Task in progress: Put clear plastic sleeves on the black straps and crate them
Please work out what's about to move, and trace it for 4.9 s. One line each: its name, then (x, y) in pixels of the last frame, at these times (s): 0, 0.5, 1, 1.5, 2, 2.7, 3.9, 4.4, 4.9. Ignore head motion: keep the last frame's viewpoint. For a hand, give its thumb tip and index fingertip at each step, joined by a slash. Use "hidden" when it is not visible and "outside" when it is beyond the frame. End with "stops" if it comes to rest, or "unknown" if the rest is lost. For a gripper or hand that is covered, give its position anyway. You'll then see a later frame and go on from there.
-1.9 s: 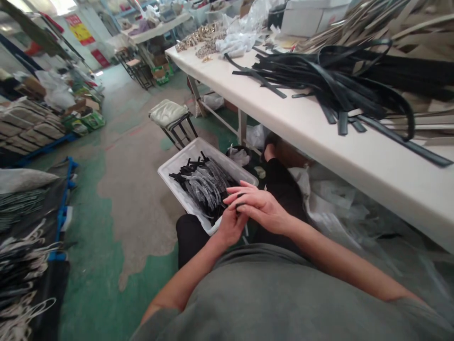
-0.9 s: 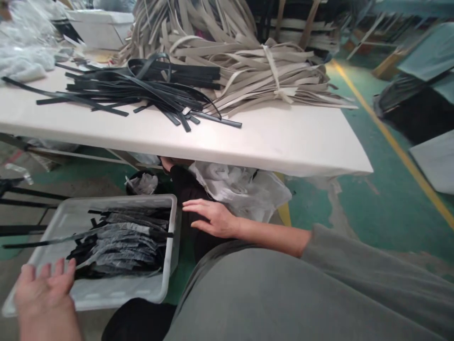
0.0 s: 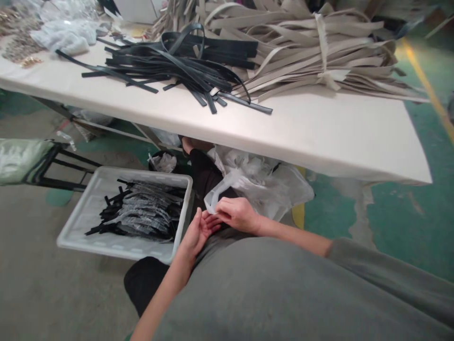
clear plastic sleeve: (219, 191) (189, 229) (167, 233) (164, 220) (158, 220) (177, 237) hidden hidden (183, 200)
bunch of black straps: hidden hidden hidden hidden hidden hidden (191, 67) (197, 75) (209, 104)
left hand: (201, 207)/(214, 210) (178, 218)/(181, 217) (164, 224)/(168, 221) (170, 256)/(171, 252) (166, 253)/(165, 252) (175, 227)/(172, 217) unknown
right hand: (218, 211)/(221, 214) (206, 234)/(209, 236) (160, 222)/(161, 229) (149, 174)/(147, 179) (144, 170)/(148, 187) (168, 221)/(173, 225) (186, 87)/(186, 75) (192, 71)/(198, 66) (220, 111)/(222, 117)

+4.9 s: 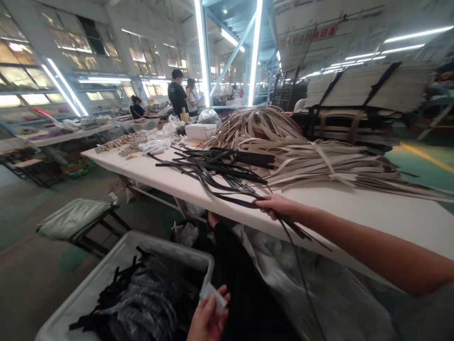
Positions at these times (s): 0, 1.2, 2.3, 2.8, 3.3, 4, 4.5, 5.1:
clear plastic sleeve: (213, 296) (183, 293) outside outside outside outside outside outside
bunch of black straps: (245, 197) (235, 331) (216, 303) (236, 330) (229, 334) (226, 333) (219, 337) (225, 328)
left hand: (217, 294)/(216, 290) (194, 283)/(199, 276) outside outside outside outside outside outside

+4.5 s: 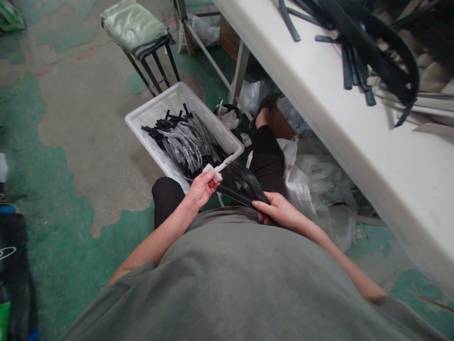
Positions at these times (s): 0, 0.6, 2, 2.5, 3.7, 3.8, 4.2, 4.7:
clear plastic sleeve: (212, 173) (216, 175) (191, 170) (195, 171) (187, 165) (188, 180) (228, 201) (250, 196)
bunch of black straps: (250, 183) (254, 182) (250, 165) (252, 169) (260, 175) (258, 171) (265, 166) (260, 162)
black strap: (238, 197) (242, 194) (229, 190) (231, 192) (187, 165) (188, 180) (228, 201) (251, 191)
left hand: (215, 171)/(214, 175) (219, 175)/(217, 176) (222, 175)/(219, 177) (220, 175)/(215, 177) (146, 131)/(150, 127) (165, 137)/(167, 132) (212, 184)/(222, 178) (237, 199)/(241, 190)
right hand: (251, 203)/(258, 209) (253, 201)/(260, 207) (244, 189)/(246, 191) (247, 192)/(254, 200) (253, 190)/(255, 193) (251, 187)/(250, 186) (259, 182)/(250, 169) (250, 187)/(249, 186)

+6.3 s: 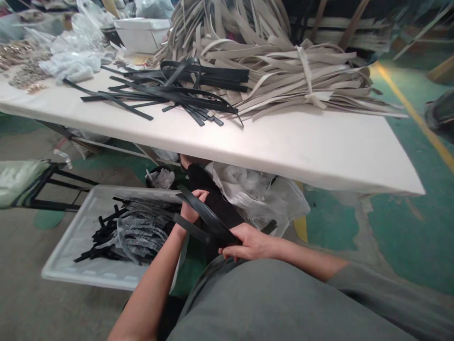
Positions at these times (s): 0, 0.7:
bunch of black straps: (213, 223) (236, 198)
left hand: (206, 195)/(207, 195) (199, 189)/(199, 192)
right hand: (222, 253)/(222, 254) (242, 222)/(240, 229)

